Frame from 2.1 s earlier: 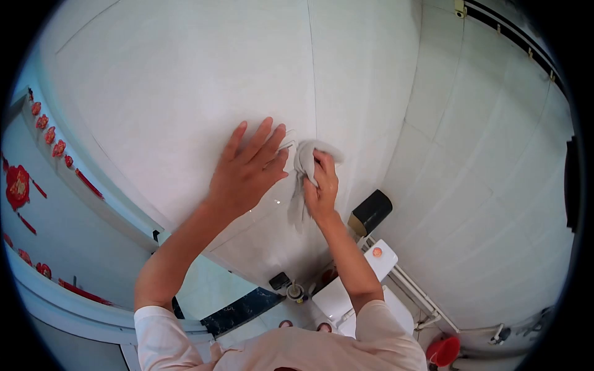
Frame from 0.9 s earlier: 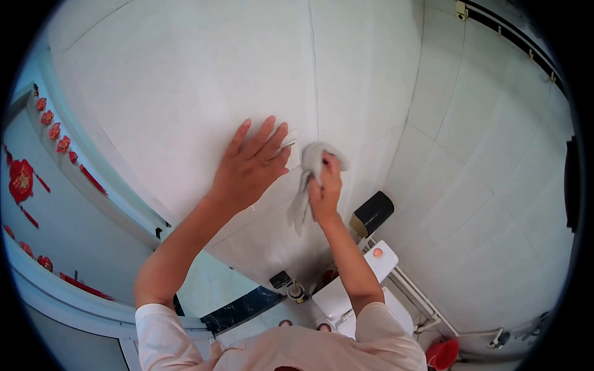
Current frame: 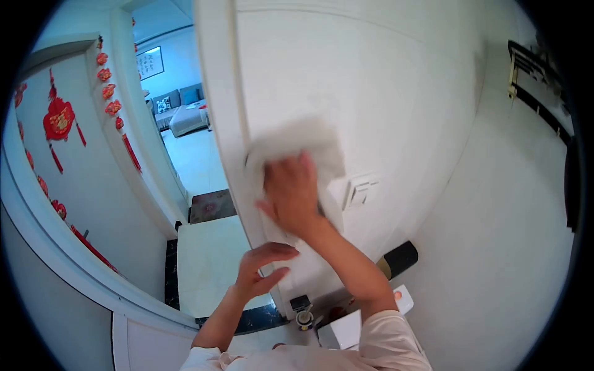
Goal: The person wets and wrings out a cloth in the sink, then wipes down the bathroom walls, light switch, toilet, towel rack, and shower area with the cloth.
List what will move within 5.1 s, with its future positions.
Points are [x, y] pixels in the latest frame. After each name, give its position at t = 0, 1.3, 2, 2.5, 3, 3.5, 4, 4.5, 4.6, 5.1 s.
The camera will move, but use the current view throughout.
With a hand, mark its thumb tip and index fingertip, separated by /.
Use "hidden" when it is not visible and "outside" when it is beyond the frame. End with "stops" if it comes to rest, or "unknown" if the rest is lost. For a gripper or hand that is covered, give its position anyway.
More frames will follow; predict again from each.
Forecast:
light grey cleaning cloth: [297, 162] [259, 94] outside outside outside [311, 289] [373, 228] [360, 251] [350, 265] [397, 230]
left hand: [290, 270]/[293, 259] [294, 138]/[305, 94] unknown
right hand: [257, 204]/[260, 179] [339, 68]/[307, 77] [422, 253]/[407, 258] [403, 262]/[391, 272] [390, 267]/[379, 274] [342, 281]/[335, 265] [350, 238]/[355, 230] [337, 254]/[349, 250] [330, 267]/[338, 267] [366, 237]/[366, 238]

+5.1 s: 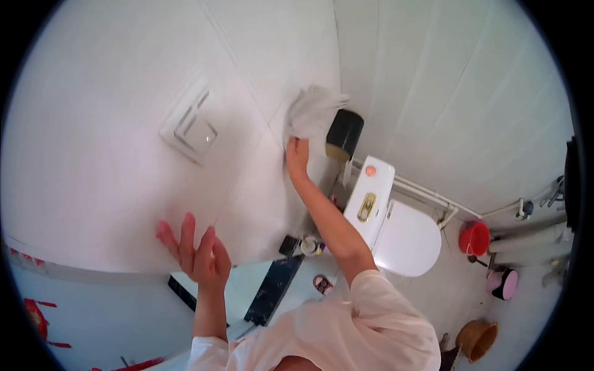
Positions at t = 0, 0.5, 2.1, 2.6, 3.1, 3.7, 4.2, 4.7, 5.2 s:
light grey cleaning cloth: [313, 113] [321, 24] outside hidden hidden [459, 65] outside [386, 81] [401, 5]
left hand: [206, 237]/[208, 231] [184, 228]/[191, 219] [186, 209]/[186, 191] unknown
right hand: [285, 146]/[286, 146] [303, 55]/[312, 47] unknown

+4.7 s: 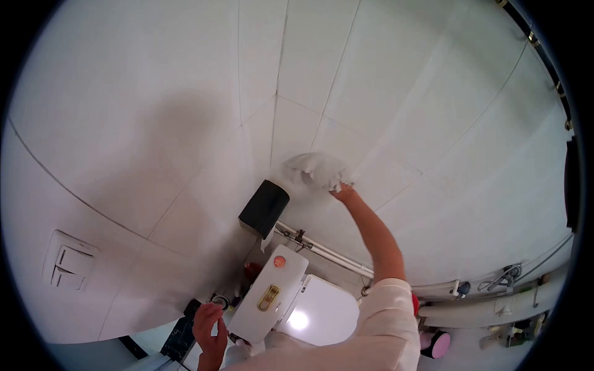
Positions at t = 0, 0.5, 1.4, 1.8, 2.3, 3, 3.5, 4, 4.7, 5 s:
light grey cleaning cloth: [318, 171] [365, 85] [381, 111] [279, 198] [266, 202] [260, 215] [274, 201] [262, 210] [240, 246] [284, 271]
left hand: [221, 318]/[222, 313] [230, 301]/[231, 295] [244, 298]/[247, 290] [221, 311]/[221, 305] [223, 313]/[222, 306] [240, 281]/[241, 276] [232, 302]/[232, 297] [224, 308]/[225, 303] [220, 322]/[222, 319] [203, 332]/[205, 330]
right hand: [319, 170]/[313, 159] [358, 100]/[349, 82] [368, 121]/[360, 105] [273, 202]/[268, 191] [258, 206]/[259, 194] [249, 227]/[247, 214] [271, 205]/[283, 200] [254, 210]/[259, 197] [244, 248]/[236, 238] [287, 280]/[281, 267]

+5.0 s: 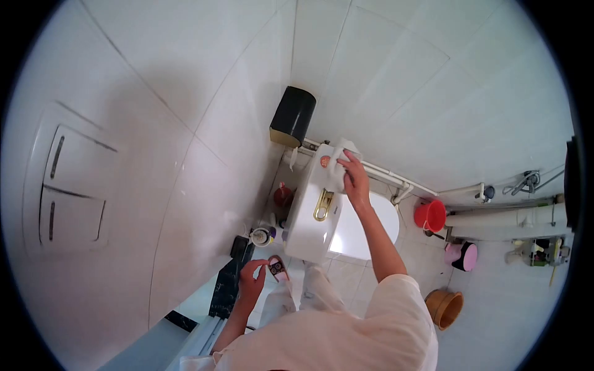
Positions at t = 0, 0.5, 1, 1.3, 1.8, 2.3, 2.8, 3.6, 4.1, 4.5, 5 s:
light grey cleaning cloth: [342, 165] [317, 170] [315, 237] [335, 208] [343, 204] [314, 251] [323, 202] [369, 251] [316, 244] [306, 250] [454, 267]
left hand: [265, 267]/[267, 263] [281, 281]/[284, 278] [276, 286]/[278, 281] [303, 230]/[291, 213] [306, 219]/[295, 208] [307, 218]/[299, 208] [307, 219]/[297, 209] [312, 233]/[304, 217] [325, 261]/[328, 242] [306, 262]/[311, 251] [450, 265]/[448, 260]
right hand: [346, 175]/[338, 160] [304, 185]/[302, 182] [306, 261]/[304, 248] [338, 215]/[348, 203] [340, 210]/[352, 194] [314, 246]/[314, 239] [317, 202]/[319, 198] [386, 251]/[375, 240] [366, 276]/[362, 272] [385, 311]/[380, 310] [461, 292]/[469, 275]

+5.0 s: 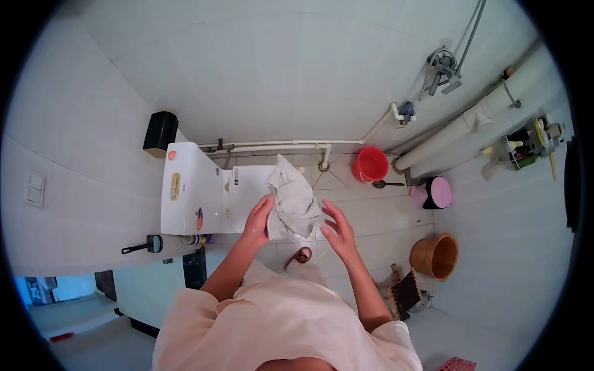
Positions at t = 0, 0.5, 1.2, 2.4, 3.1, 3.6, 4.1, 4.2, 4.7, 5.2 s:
light grey cleaning cloth: [291, 199] [316, 189] [324, 156] outside hidden hidden hidden hidden hidden hidden
left hand: [269, 197]/[279, 193] [305, 184]/[313, 184] [298, 167]/[302, 155] [243, 62]/[239, 47] unknown
right hand: [318, 230]/[325, 204] [330, 199]/[331, 183] [339, 150]/[337, 141] outside unknown

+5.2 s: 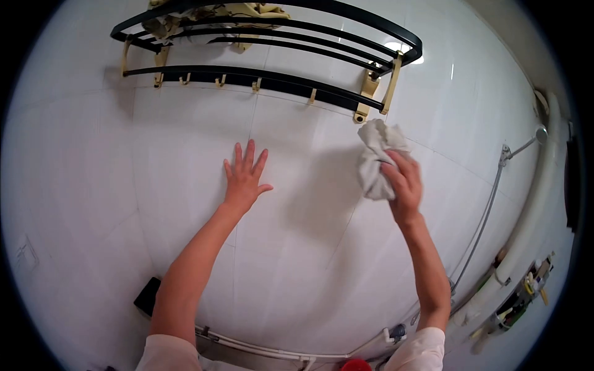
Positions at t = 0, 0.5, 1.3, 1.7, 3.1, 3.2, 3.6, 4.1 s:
light grey cleaning cloth: [381, 158] [340, 88] [138, 87] [181, 89] [397, 65] [415, 108] [435, 214] [454, 168]
left hand: [270, 188]/[266, 151] [256, 256]/[248, 223] [187, 361]/[177, 347] [201, 367]/[193, 355] outside/[294, 366] [301, 370]/[301, 361] [349, 310]/[352, 296] [389, 186]/[398, 164]
right hand: [383, 173]/[381, 164] [346, 91]/[332, 69] [125, 78]/[127, 75] [165, 78]/[163, 71] [431, 57]/[424, 42] [434, 107]/[427, 95] [452, 201]/[448, 193] [444, 178]/[451, 166]

